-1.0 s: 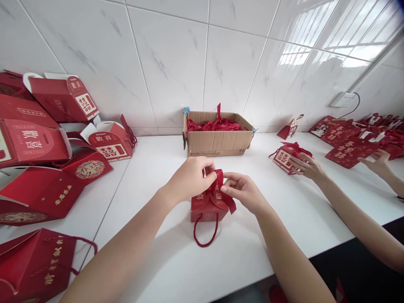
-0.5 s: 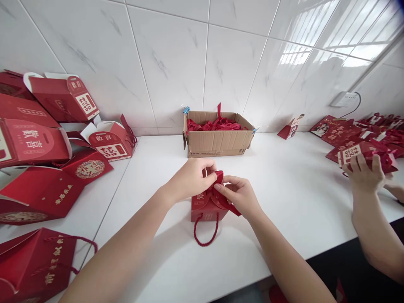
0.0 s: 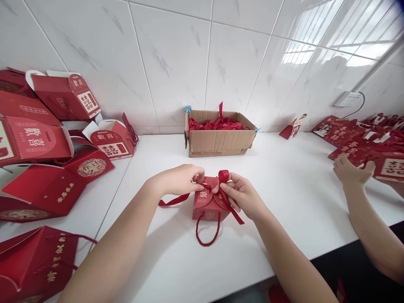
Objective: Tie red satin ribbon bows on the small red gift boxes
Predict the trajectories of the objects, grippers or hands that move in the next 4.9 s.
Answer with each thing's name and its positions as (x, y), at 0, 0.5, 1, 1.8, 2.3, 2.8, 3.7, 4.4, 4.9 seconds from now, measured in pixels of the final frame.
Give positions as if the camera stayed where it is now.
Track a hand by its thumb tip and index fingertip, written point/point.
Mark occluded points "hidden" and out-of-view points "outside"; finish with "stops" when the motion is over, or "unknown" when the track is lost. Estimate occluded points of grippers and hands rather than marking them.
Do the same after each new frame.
small red gift box with cord handle: (210, 202) (212, 202) (214, 212) (216, 207) (219, 208) (219, 208) (217, 207) stops
red satin ribbon: (218, 188) (220, 187) (221, 195) (222, 182) (220, 184) (223, 183) (220, 185) stops
left hand: (202, 187)/(198, 186) (202, 186)/(195, 189) (222, 184)/(229, 190) (226, 180)/(214, 183) (224, 191)/(227, 187) (223, 189)/(226, 193) (219, 186)/(218, 193) (222, 186)/(227, 181) (220, 182)/(225, 177)
right hand: (221, 184)/(219, 184) (220, 187)/(217, 189) (222, 199)/(225, 210) (222, 186)/(222, 199) (221, 186)/(221, 191) (222, 186)/(220, 193) (222, 190)/(222, 186) stops

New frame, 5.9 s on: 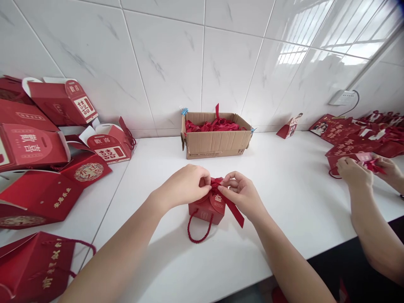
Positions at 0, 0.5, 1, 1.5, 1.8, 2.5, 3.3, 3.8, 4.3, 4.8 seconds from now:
red satin ribbon: (216, 186) (216, 189) (209, 195) (210, 196) (207, 201) (206, 196) (204, 198) (208, 197) stops
left hand: (208, 187)/(206, 193) (205, 190)/(204, 192) (203, 190)/(206, 195) (204, 191)/(209, 193) (198, 195)/(204, 198) (197, 193)/(207, 170) (195, 192)/(204, 179) (206, 197)/(200, 199) (205, 197)/(201, 200) (200, 191)/(195, 196)
right hand: (219, 187)/(225, 185) (228, 174)/(220, 172) (227, 198)/(225, 198) (234, 193)/(236, 199) (216, 194)/(208, 196) (206, 184)/(210, 195) (213, 195)/(213, 200) (209, 195)/(211, 192) (206, 197)/(201, 178) (207, 200)/(200, 179)

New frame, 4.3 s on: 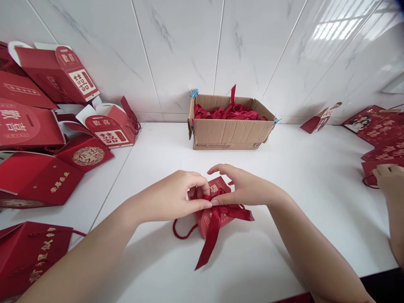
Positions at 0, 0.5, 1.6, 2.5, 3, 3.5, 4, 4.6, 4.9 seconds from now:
red satin ribbon: (215, 206) (215, 204) (218, 205) (221, 201) (221, 198) (220, 198) (218, 198) (211, 201) (207, 202)
left hand: (210, 204)/(205, 206) (206, 194)/(199, 200) (220, 199)/(213, 187) (221, 199)/(216, 181) (222, 194)/(219, 181) (224, 197)/(218, 180) (218, 194)/(214, 174) (207, 200)/(200, 197) (206, 194)/(200, 195)
right hand: (213, 204)/(208, 176) (213, 207)/(206, 178) (215, 206)/(219, 182) (223, 186)/(225, 190) (228, 183)/(228, 186) (227, 182)/(228, 184) (228, 177)/(226, 177) (222, 215)/(210, 196) (223, 213)/(207, 200)

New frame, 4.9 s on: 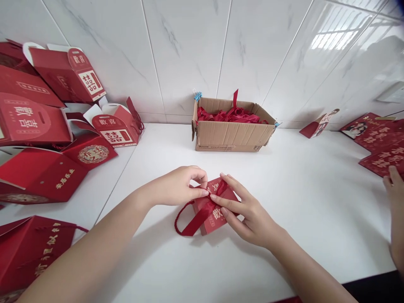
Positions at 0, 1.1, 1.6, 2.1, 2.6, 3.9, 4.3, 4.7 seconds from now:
small red gift box with cord handle: (215, 207) (217, 206) (217, 206) (220, 203) (222, 202) (223, 204) (216, 210) (218, 210)
red satin ribbon: (211, 200) (214, 202) (217, 200) (222, 196) (222, 197) (222, 199) (215, 201) (215, 201)
left hand: (210, 192)/(204, 193) (211, 186)/(204, 187) (210, 184)/(204, 186) (211, 184)/(204, 187) (212, 183)/(206, 188) (213, 188)/(210, 190) (210, 188)/(210, 191) (208, 185)/(204, 191)
right hand: (226, 211)/(211, 197) (229, 211)/(214, 198) (228, 209)/(218, 200) (245, 204)/(247, 210) (250, 211)/(253, 219) (255, 182)/(252, 190) (240, 204)/(235, 183) (238, 200)/(235, 200)

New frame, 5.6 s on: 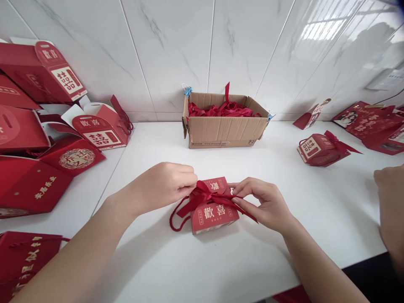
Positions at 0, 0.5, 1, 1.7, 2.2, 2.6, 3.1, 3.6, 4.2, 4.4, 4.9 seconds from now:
small red gift box with cord handle: (213, 205) (211, 198) (206, 201) (206, 202) (209, 201) (209, 200) (208, 199) (208, 194) (208, 194) (207, 196) (205, 197)
red satin ribbon: (209, 196) (209, 189) (200, 186) (204, 191) (209, 191) (208, 191) (207, 188) (209, 183) stops
left hand: (189, 183)/(184, 195) (188, 177)/(184, 186) (192, 177)/(198, 182) (195, 175)/(201, 181) (194, 175)/(199, 180) (195, 173)/(184, 179) (191, 173)/(181, 181) (193, 169)/(182, 177) (191, 176)/(184, 180) (191, 172)/(191, 173) (200, 182)/(205, 189)
right hand: (236, 201)/(238, 202) (240, 199)/(240, 196) (210, 193)/(201, 192) (215, 200)/(205, 201) (234, 188)/(238, 196) (234, 190)/(239, 200) (233, 193)/(241, 208) (233, 200)/(244, 214) (244, 181)/(248, 197) (242, 177)/(244, 186) (220, 183)/(220, 190)

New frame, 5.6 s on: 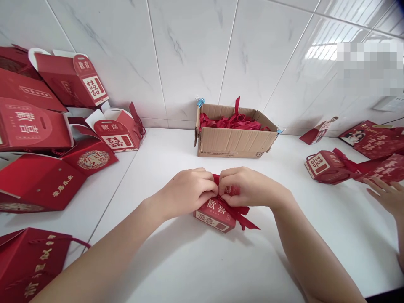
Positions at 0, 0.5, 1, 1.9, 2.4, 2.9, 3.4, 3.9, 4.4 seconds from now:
small red gift box with cord handle: (216, 209) (213, 209) (214, 208) (211, 208) (214, 208) (222, 207) (222, 206) (222, 194) (223, 198)
red satin ribbon: (220, 194) (217, 194) (217, 192) (215, 195) (217, 193) (221, 194) (226, 197) (226, 191) (224, 188)
left hand: (212, 191)/(215, 199) (205, 188)/(210, 201) (208, 193)/(211, 198) (207, 194)/(206, 199) (211, 197)/(215, 204) (217, 201)/(206, 214) (219, 202)/(221, 201) (224, 215)/(220, 211) (220, 227)/(218, 200)
right hand: (229, 196)/(230, 201) (227, 196)/(226, 200) (226, 194)/(225, 198) (224, 194)/(221, 198) (226, 192)/(223, 199) (229, 191)/(226, 196) (255, 229)/(257, 240) (242, 227)/(237, 234) (262, 210)/(258, 228)

